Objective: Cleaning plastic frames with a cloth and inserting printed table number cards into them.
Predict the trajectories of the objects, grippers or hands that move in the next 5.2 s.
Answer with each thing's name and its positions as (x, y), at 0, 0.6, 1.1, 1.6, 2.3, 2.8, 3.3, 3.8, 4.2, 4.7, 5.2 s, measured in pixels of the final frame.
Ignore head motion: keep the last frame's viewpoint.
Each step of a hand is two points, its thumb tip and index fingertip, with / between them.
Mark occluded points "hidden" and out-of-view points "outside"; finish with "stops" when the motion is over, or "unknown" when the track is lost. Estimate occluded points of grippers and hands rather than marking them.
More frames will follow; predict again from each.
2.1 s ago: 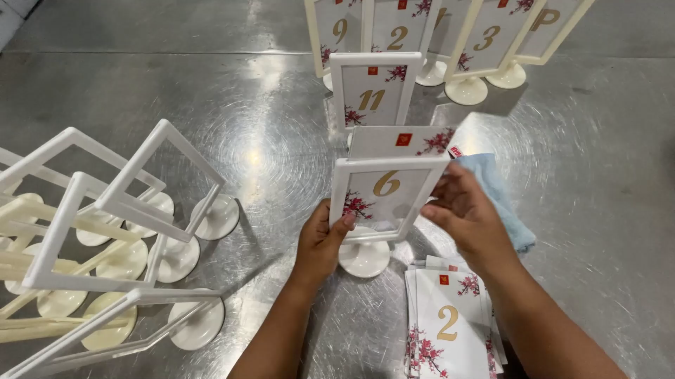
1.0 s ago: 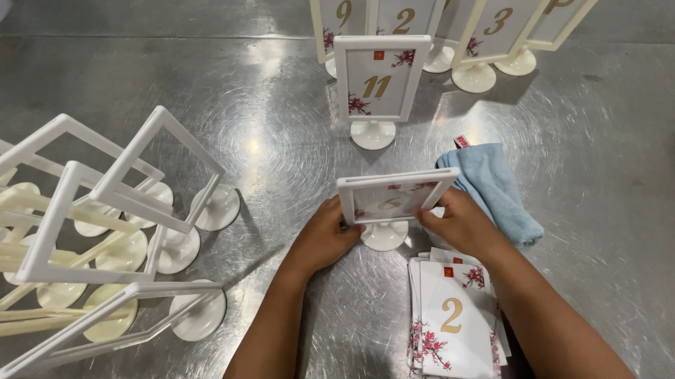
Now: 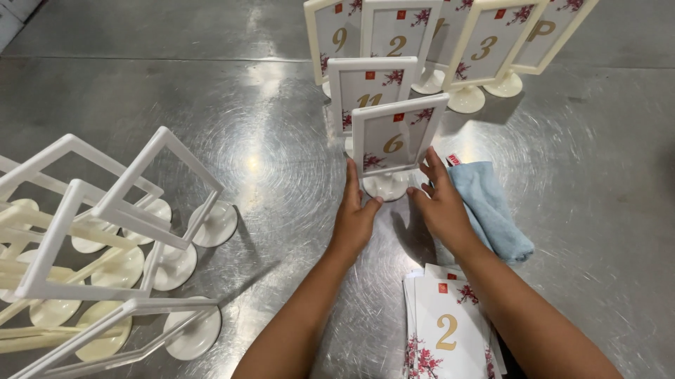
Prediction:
empty white plastic frame: (124, 335) (124, 335) (124, 335) (218, 283) (374, 230) (367, 227) (368, 225) (370, 223) (364, 221) stops
light blue cloth: (488, 210) (470, 201) (498, 210) (517, 224) (517, 224) (517, 224) (499, 204) (393, 312) (404, 288) (379, 309) (374, 319)
left hand: (378, 198)/(347, 160) (366, 260)/(349, 218) (227, 305)/(129, 323) (273, 287)/(281, 277) (326, 233)/(362, 242) (314, 226)/(385, 204) (319, 226)/(384, 208) (320, 223)/(384, 207) (313, 224)/(379, 205) (316, 225)/(377, 204) (321, 227)/(378, 203)
right hand: (411, 190)/(432, 148) (446, 223)/(464, 184) (490, 227)/(479, 196) (463, 227)/(484, 190) (416, 243)/(400, 216) (397, 261)/(405, 214) (485, 229)/(489, 196) (419, 283)/(392, 278) (415, 277)/(399, 265) (394, 292)/(376, 289) (390, 307)/(369, 300)

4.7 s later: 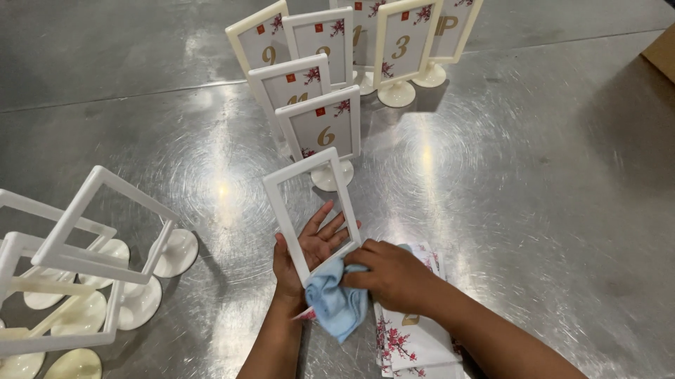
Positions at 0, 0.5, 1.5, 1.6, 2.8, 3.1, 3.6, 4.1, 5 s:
empty white plastic frame: (315, 219) (317, 218) (315, 217) (313, 218) (328, 219) (324, 220) (326, 221) (337, 228) (339, 229)
light blue cloth: (340, 298) (334, 308) (356, 274) (358, 257) (328, 268) (361, 242) (361, 229) (365, 219) (372, 203)
left hand: (274, 233)/(333, 204) (279, 235)/(334, 203) (276, 229)/(334, 201) (275, 230)/(334, 205) (283, 229)/(337, 199) (282, 227)/(330, 196) (277, 231)/(333, 198) (288, 230)/(346, 202) (299, 239)/(351, 204)
right hand: (362, 283)/(344, 284) (359, 298)/(338, 294) (371, 269)/(361, 266) (380, 249)/(365, 241) (367, 276)/(341, 278) (398, 256)/(373, 242) (395, 249)/(374, 239) (395, 243)/(373, 235) (410, 222)/(385, 206)

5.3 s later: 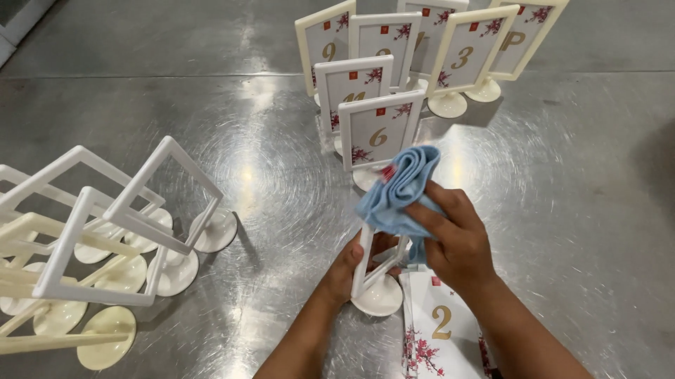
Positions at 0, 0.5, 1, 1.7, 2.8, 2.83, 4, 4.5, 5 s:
empty white plastic frame: (380, 242) (376, 249) (373, 263) (380, 243) (386, 218) (387, 218) (375, 225) (361, 217) (355, 216)
light blue cloth: (402, 195) (394, 200) (404, 207) (411, 183) (348, 223) (346, 239) (384, 262) (382, 264) (377, 265)
left hand: (355, 247)/(391, 217) (361, 255)/(386, 217) (370, 262)/(387, 216) (362, 255)/(385, 216) (346, 228)/(385, 210) (347, 225)/(387, 208) (326, 219)/(383, 202) (311, 217)/(371, 197) (307, 217)/(366, 193)
right hand: (427, 223)/(402, 200) (413, 225)/(399, 208) (439, 241)/(416, 219) (421, 217)/(408, 194) (376, 252)/(355, 236) (374, 262)/(352, 249) (414, 277)/(388, 263) (408, 274)/(397, 271) (401, 282)/(391, 275)

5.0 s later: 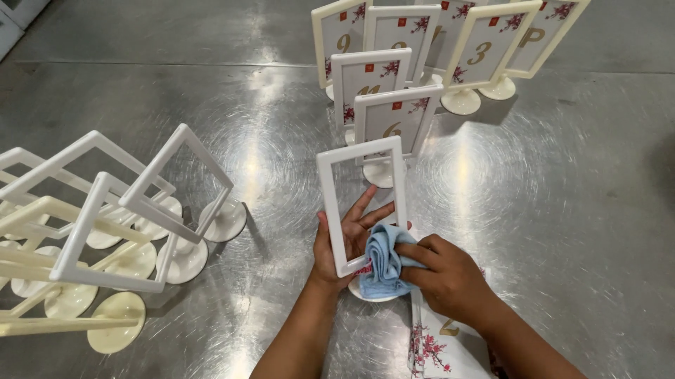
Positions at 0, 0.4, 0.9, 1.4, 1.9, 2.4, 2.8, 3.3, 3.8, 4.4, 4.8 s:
empty white plastic frame: (365, 211) (368, 210) (381, 222) (356, 209) (359, 210) (392, 193) (367, 211) (369, 212) (364, 208) (375, 210) (374, 212)
light blue cloth: (387, 260) (378, 267) (423, 225) (428, 228) (486, 209) (486, 209) (486, 209) (468, 196) (464, 196) (383, 291) (367, 306)
left hand: (318, 209)/(376, 188) (321, 210)/(378, 189) (335, 209)/(390, 200) (307, 209)/(368, 184) (330, 227)/(353, 183) (329, 210)/(347, 184) (309, 212)/(387, 193) (319, 215)/(385, 195) (322, 213)/(376, 190) (334, 210)/(386, 194) (332, 210)/(388, 196)
right hand: (409, 278)/(400, 271) (400, 283)/(390, 278) (442, 243)/(428, 232) (455, 244)/(436, 235) (427, 241)/(421, 216) (432, 250)/(421, 231) (415, 247)/(405, 242) (460, 230)/(474, 194) (487, 217)/(482, 190) (414, 273)/(390, 261) (394, 296)/(370, 291)

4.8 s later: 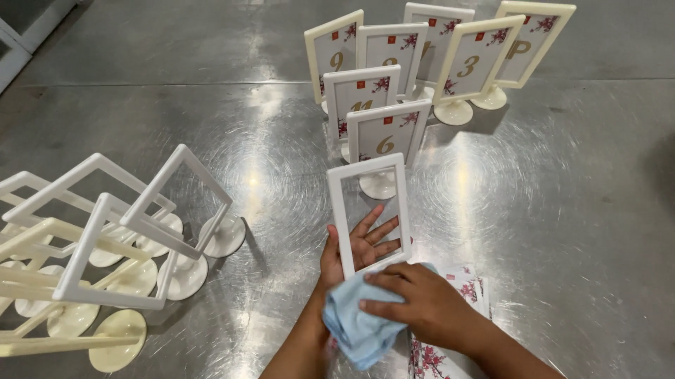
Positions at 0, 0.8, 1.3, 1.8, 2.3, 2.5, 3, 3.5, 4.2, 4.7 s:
empty white plastic frame: (370, 223) (376, 224) (380, 224) (371, 222) (370, 223) (375, 224) (371, 226) (375, 229) (378, 234) (383, 241)
light blue cloth: (364, 317) (381, 305) (364, 287) (377, 271) (384, 272) (419, 233) (404, 241) (404, 246) (440, 209) (433, 189)
left hand: (328, 222)/(383, 206) (331, 220)/(387, 208) (332, 220)/(387, 207) (326, 222)/(380, 205) (324, 220)/(377, 202) (329, 218)/(385, 209) (326, 223)/(384, 209) (328, 222)/(385, 211) (338, 234)/(388, 213) (358, 258)/(385, 218)
right hand: (391, 306)/(367, 302) (407, 289)/(379, 283) (401, 287)/(376, 275) (411, 279)/(383, 273) (414, 268)/(389, 262) (456, 250)/(434, 223) (424, 265)/(406, 244) (435, 268)/(409, 249) (473, 240)/(456, 208) (462, 210)/(449, 179)

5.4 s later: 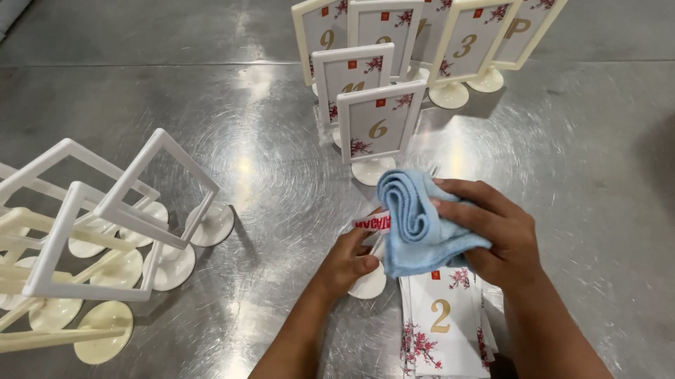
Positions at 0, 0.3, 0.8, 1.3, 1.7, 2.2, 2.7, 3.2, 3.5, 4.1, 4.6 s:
empty white plastic frame: (380, 247) (399, 240) (396, 230) (378, 214) (398, 219) (382, 218) (360, 214) (350, 211) (340, 207) (380, 200) (364, 217)
light blue cloth: (424, 224) (449, 189) (449, 166) (355, 249) (367, 240) (357, 226) (387, 267) (409, 246) (460, 180) (474, 198) (474, 198)
left hand: (377, 262)/(392, 217) (388, 279)/(386, 204) (368, 262)/(384, 203) (333, 231)/(379, 196) (345, 234)/(385, 205) (352, 230)/(379, 204) (307, 215)/(372, 191) (296, 212)/(362, 186) (291, 217)/(352, 182) (364, 231)/(333, 182) (309, 218)/(385, 195)
right hand: (458, 224)/(442, 198) (479, 199)/(459, 168) (477, 188)/(468, 154) (368, 267)/(362, 248) (379, 266)/(367, 253) (377, 251)/(360, 232) (408, 273)/(395, 264) (428, 244)/(417, 242) (461, 214)/(464, 183) (406, 252)/(407, 229) (415, 244)/(414, 216)

